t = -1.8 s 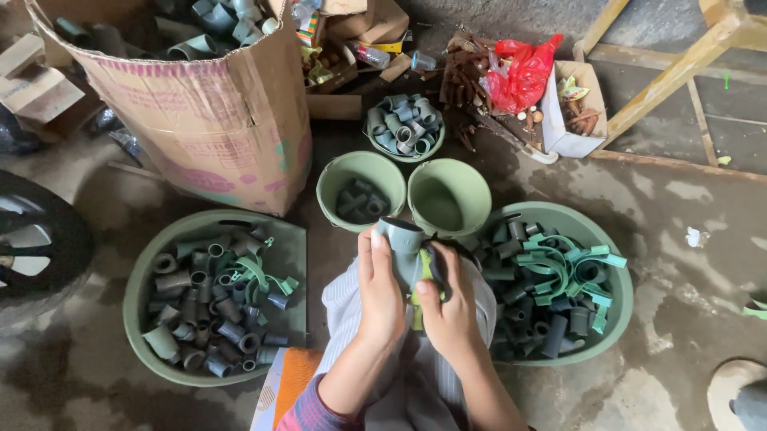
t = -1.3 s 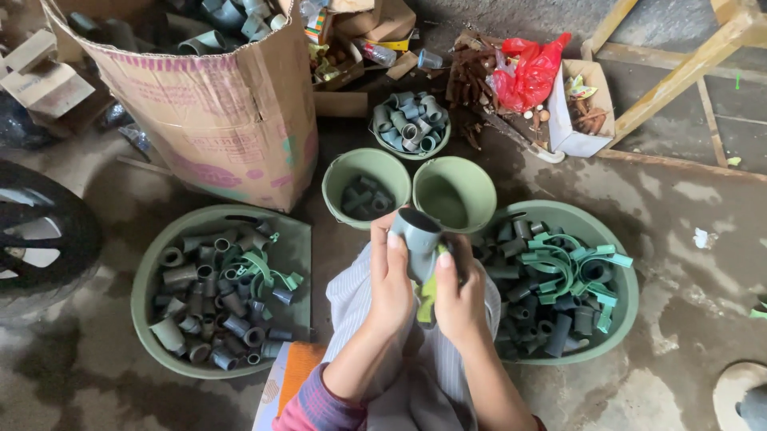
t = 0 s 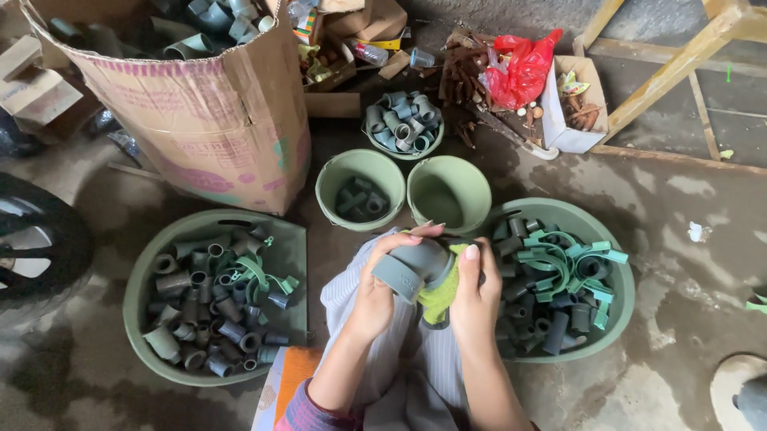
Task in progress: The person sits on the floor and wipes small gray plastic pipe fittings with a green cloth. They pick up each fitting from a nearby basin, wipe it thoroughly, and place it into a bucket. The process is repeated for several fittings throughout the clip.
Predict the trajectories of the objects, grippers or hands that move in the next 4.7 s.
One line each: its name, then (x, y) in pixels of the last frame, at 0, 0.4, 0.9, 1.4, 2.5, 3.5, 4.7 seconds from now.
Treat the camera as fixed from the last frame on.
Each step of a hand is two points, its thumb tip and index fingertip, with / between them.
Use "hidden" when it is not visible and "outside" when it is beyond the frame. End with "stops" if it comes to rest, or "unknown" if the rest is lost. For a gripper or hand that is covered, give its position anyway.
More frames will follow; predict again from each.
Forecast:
gray elbow pipe fitting: (410, 265) (394, 264) (404, 251) (397, 254) (421, 246) (430, 268) (417, 255)
green and black cloth: (441, 287) (434, 259) (478, 271) (415, 265) (431, 277) (436, 300) (425, 294)
left hand: (375, 280)/(418, 239) (374, 264)/(396, 233) (361, 242)/(420, 241) (372, 224)/(416, 229) (383, 244)/(411, 228) (439, 295)/(446, 251) (402, 269)/(419, 252)
right hand: (471, 252)/(466, 241) (418, 283)/(409, 242) (483, 318)/(499, 269) (395, 282)/(408, 269) (429, 255)/(457, 232) (448, 227)/(437, 248) (421, 239)/(438, 244)

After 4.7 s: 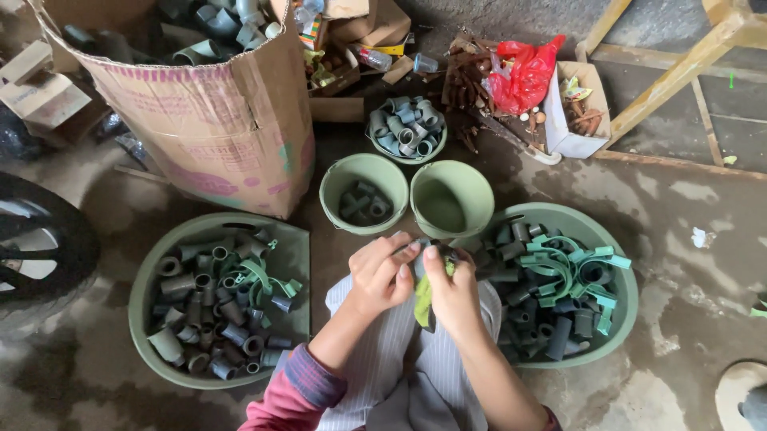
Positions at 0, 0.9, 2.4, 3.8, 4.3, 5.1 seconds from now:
gray elbow pipe fitting: (418, 254) (391, 256) (361, 184) (373, 187) stops
green and black cloth: (427, 293) (418, 291) (397, 224) (294, 284) (278, 269) (423, 215)
blue-gray straight pipe fitting: (282, 303) (282, 303) (282, 303) (281, 301) (283, 288) (403, 180)
left hand: (404, 268)/(420, 252) (336, 225)/(402, 223) (363, 179)/(346, 184) (280, 291)/(282, 302) (280, 271)/(294, 288) (395, 183)/(407, 179)
right hand: (423, 239)/(439, 244) (419, 278)/(443, 253) (379, 194)/(387, 205) (266, 290)/(279, 283) (252, 271)/(267, 266) (412, 178)/(416, 168)

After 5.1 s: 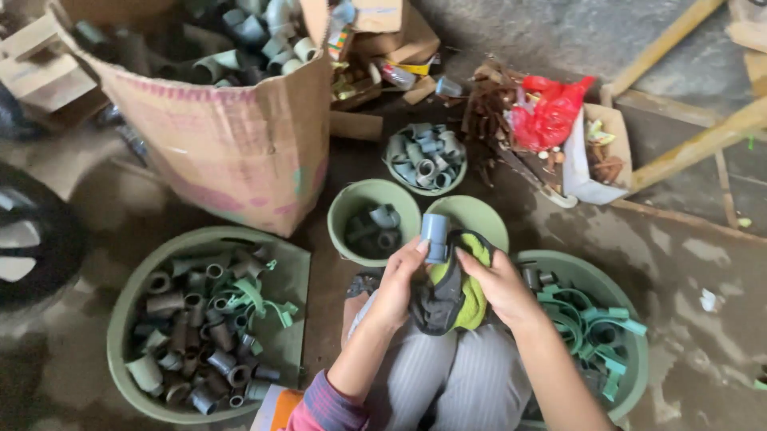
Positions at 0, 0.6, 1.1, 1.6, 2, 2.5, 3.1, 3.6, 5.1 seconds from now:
green and black cloth: (455, 285) (517, 292) (520, 294) (528, 297) (507, 316) (504, 353) (508, 328) (504, 312) (500, 311)
blue-gray straight pipe fitting: (434, 237) (489, 271) (488, 286) (485, 295) (486, 297) (473, 328) (494, 304) (463, 277) (481, 274)
left hand: (428, 245)/(439, 238) (464, 274)/(481, 261) (457, 275)/(483, 272) (450, 279)/(481, 275) (454, 284)/(475, 276) (454, 293)/(476, 305) (467, 280)/(465, 263) (438, 269)/(456, 268) (459, 279)/(463, 250)
right hand: (449, 245)/(451, 229) (497, 283)/(497, 271) (506, 277)/(502, 267) (508, 288)/(511, 276) (485, 310)/(503, 276) (482, 345)/(507, 275) (503, 309)/(538, 266) (510, 318)/(530, 258) (502, 284)/(516, 271)

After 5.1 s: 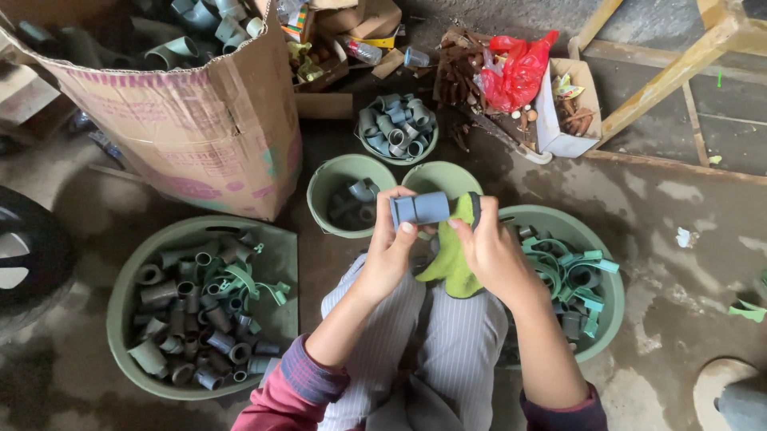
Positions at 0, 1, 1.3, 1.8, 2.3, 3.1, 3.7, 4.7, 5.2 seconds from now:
green and black cloth: (455, 251) (454, 250) (441, 260) (436, 269) (445, 264) (443, 266) (448, 278) (436, 237) (445, 268)
blue-gray straight pipe fitting: (419, 210) (413, 219) (421, 220) (421, 233) (425, 231) (407, 219) (412, 240) (396, 232) (410, 251)
left hand: (405, 220)/(412, 196) (383, 224)/(412, 204) (407, 228)/(419, 208) (413, 235)/(415, 216) (438, 257)/(427, 222) (405, 226)/(392, 200) (414, 254)/(382, 191) (398, 245)/(395, 225) (415, 270)/(414, 243)
right hand: (454, 226)/(467, 214) (463, 225)/(471, 211) (461, 243)/(451, 223) (456, 245)/(476, 204) (465, 230)/(475, 216) (442, 244)/(455, 224) (428, 241)/(445, 233) (469, 240)/(438, 241) (443, 264)/(426, 248)

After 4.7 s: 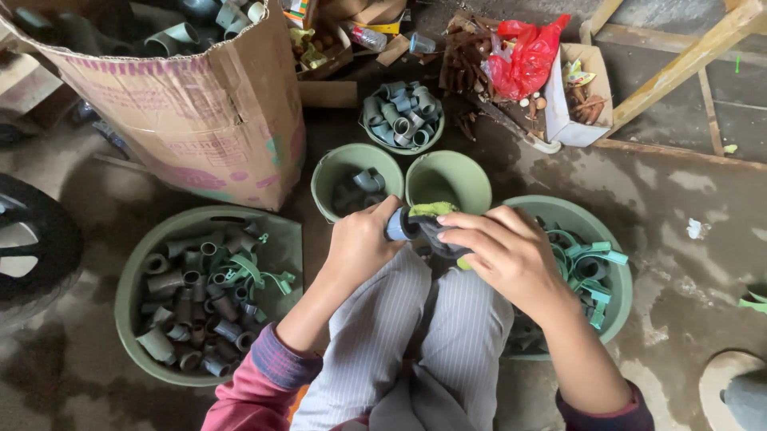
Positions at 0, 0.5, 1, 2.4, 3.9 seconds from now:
green and black cloth: (439, 230) (447, 262) (445, 270) (439, 223) (414, 252)
blue-gray straight pipe fitting: (398, 224) (412, 244) (421, 246) (428, 239) (402, 209)
left hand: (400, 237)/(397, 217) (417, 262)/(416, 235) (403, 240)/(415, 227) (405, 195)/(435, 222) (385, 213)/(393, 196)
right hand: (473, 233)/(440, 234) (445, 258)/(428, 241) (442, 256)/(440, 244) (447, 217)/(433, 195) (426, 269)/(410, 238)

